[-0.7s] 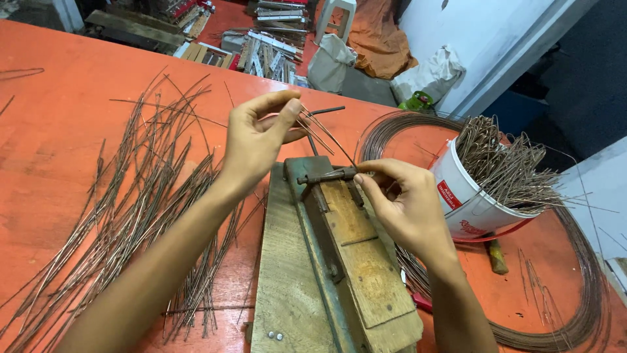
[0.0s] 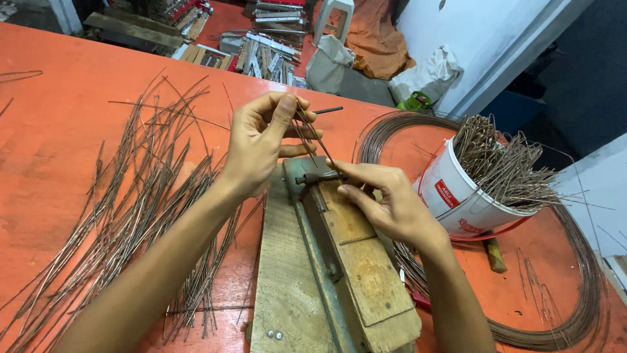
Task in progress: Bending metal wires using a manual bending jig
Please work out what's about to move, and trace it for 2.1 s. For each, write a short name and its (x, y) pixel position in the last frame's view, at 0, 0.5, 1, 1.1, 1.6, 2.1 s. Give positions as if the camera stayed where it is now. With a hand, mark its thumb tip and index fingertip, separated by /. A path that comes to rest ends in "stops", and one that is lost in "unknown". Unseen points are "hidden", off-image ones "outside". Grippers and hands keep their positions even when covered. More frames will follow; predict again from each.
small bunch of bent copper wires: (315, 139) (318, 138) (326, 139) (331, 148) (382, 162) (409, 169)
left hand: (293, 94)/(307, 104) (295, 97)/(309, 110) (309, 104)/(323, 111) (320, 117)/(333, 123) (376, 197)/(391, 192) (317, 127)/(349, 121)
right hand: (340, 186)/(327, 160) (356, 183)/(342, 162) (355, 183)/(357, 149) (357, 185)/(365, 158) (368, 200)/(402, 207) (398, 168)/(399, 149)

